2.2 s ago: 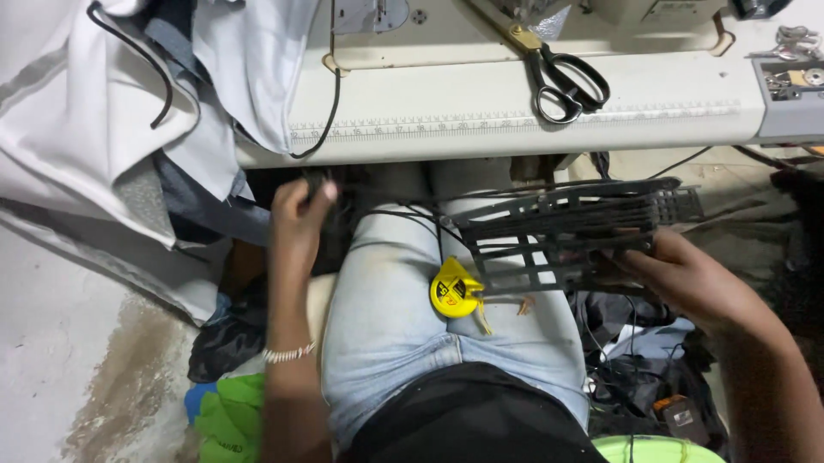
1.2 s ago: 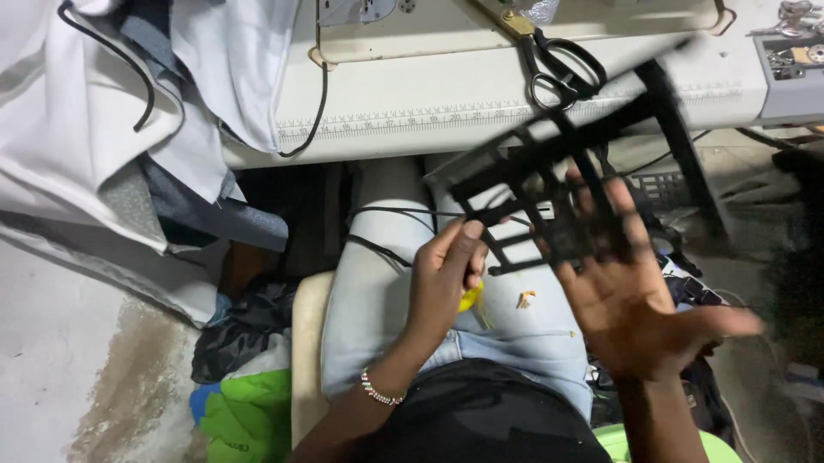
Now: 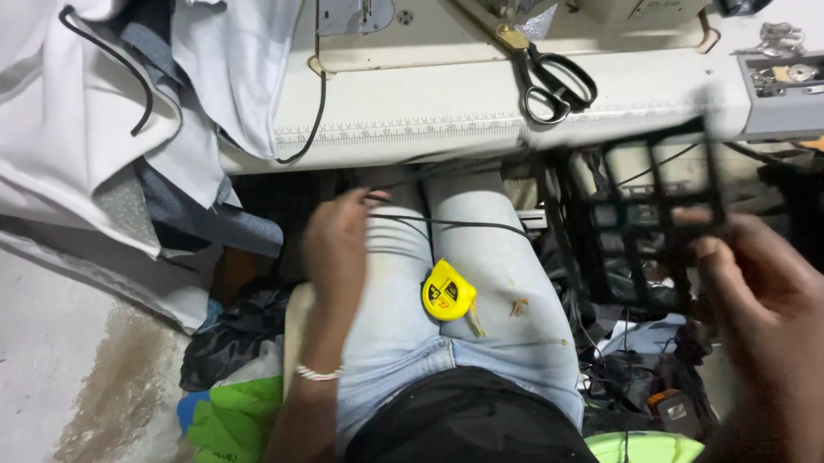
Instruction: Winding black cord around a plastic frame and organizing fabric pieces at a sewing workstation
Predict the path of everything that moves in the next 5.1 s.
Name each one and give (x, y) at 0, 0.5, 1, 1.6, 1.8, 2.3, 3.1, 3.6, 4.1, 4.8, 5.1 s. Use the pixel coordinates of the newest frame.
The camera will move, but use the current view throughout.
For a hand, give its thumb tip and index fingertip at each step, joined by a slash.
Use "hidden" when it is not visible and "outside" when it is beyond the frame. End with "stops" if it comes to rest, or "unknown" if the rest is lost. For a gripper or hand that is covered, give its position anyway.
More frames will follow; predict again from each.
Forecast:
black plastic grid frame: (631, 219) (599, 262) (603, 261) (590, 275) (585, 268) (578, 271) (598, 268) (695, 156) (709, 170) (696, 167) (715, 194)
long black cord: (431, 206) (442, 236) (393, 231) (462, 232) (449, 233) (442, 231) (452, 232) (423, 244) (421, 237) stops
left hand: (368, 213)/(379, 198) (431, 277)/(425, 223) (457, 236)/(484, 228) (453, 227)/(463, 251) (451, 229)/(472, 240) (432, 219)/(452, 222) (454, 228)/(453, 234) (537, 270)/(542, 261) (488, 250)/(505, 257) (491, 280)/(504, 309) (408, 270)/(422, 288)
right hand: (698, 245)/(675, 227) (673, 265)/(658, 255) (679, 264)/(660, 249) (653, 289)/(646, 264) (644, 278)/(633, 256) (648, 282)/(638, 263) (676, 277)/(662, 264) (727, 233)/(736, 211) (753, 241)/(763, 230) (740, 237)/(742, 223) (767, 244)/(769, 225)

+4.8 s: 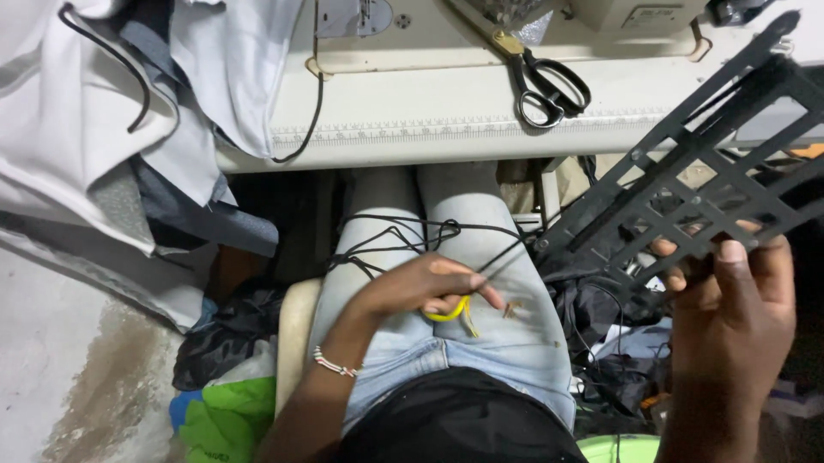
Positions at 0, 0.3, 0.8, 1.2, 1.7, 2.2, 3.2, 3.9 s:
black plastic grid frame: (689, 174) (707, 201) (607, 280) (607, 282) (574, 285) (678, 242) (673, 189) (738, 258)
long black cord: (418, 237) (418, 238) (409, 242) (394, 241) (376, 241) (431, 243) (401, 249) (406, 244)
left hand: (487, 283)/(499, 311) (405, 271)/(418, 289) (369, 238)/(366, 223) (496, 268)/(497, 281) (495, 235)/(480, 246) (418, 219)/(426, 241) (499, 241)/(514, 256) (348, 202)/(372, 209)
right hand: (731, 243)/(733, 230) (758, 251)/(760, 232) (684, 289)/(668, 262) (690, 296)/(677, 269) (649, 297)/(644, 266) (755, 262)/(751, 242) (706, 255)/(727, 250) (782, 276)/(779, 270)

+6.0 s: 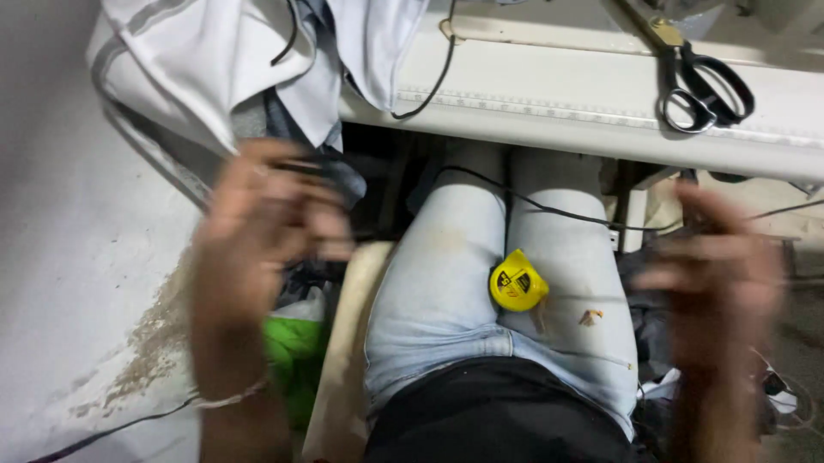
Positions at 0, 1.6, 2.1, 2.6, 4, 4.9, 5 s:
long black cord: (521, 202) (538, 285) (526, 239) (548, 265) (508, 227) (531, 228) (496, 219)
left hand: (291, 170)/(315, 165) (236, 222)/(231, 215) (421, 257)/(430, 245) (206, 265)/(218, 242) (335, 182)/(372, 179) (407, 232)/(425, 228) (194, 189)/(220, 177)

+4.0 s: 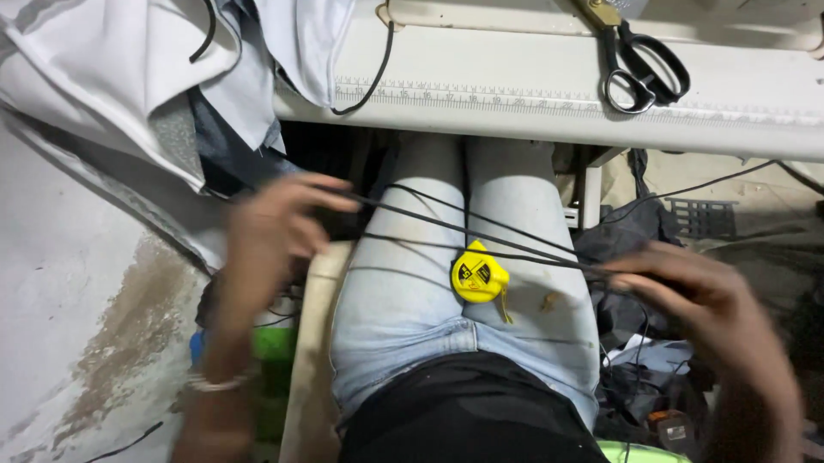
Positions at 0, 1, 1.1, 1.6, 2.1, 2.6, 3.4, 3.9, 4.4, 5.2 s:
long black cord: (470, 231) (494, 230) (457, 223) (484, 231) (481, 228) (497, 216) (479, 206) (492, 227) (509, 234) (516, 234)
left hand: (280, 200)/(324, 190) (366, 245)/(385, 239) (119, 219)/(151, 201) (381, 242)/(398, 227) (321, 215)/(344, 211) (168, 207)/(205, 214) (597, 427)/(633, 445) (574, 391)/(582, 392) (357, 371)/(378, 354) (455, 298)/(447, 288)
right hand: (625, 287)/(608, 279) (647, 282)/(632, 264) (707, 275)/(692, 261) (646, 266)/(639, 257) (718, 281)/(713, 269) (746, 235)/(740, 223) (802, 178)/(791, 135) (559, 242)/(540, 232) (517, 266)/(538, 250) (788, 284)/(752, 249)

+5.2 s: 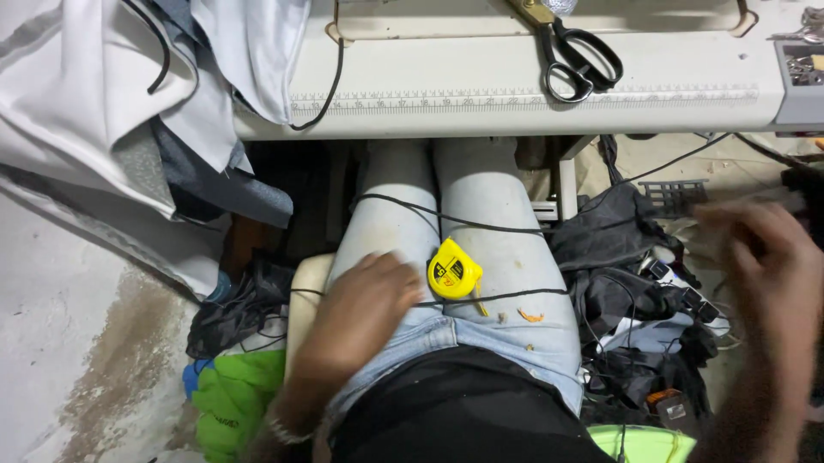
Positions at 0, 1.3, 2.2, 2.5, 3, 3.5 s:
long black cord: (476, 229) (461, 236) (551, 261) (575, 220) (692, 265) (712, 246)
left hand: (422, 296)/(415, 287) (81, 208)/(95, 195) (551, 252)/(549, 268) (617, 247)/(610, 274) (698, 206)/(677, 237) (700, 138)/(744, 135)

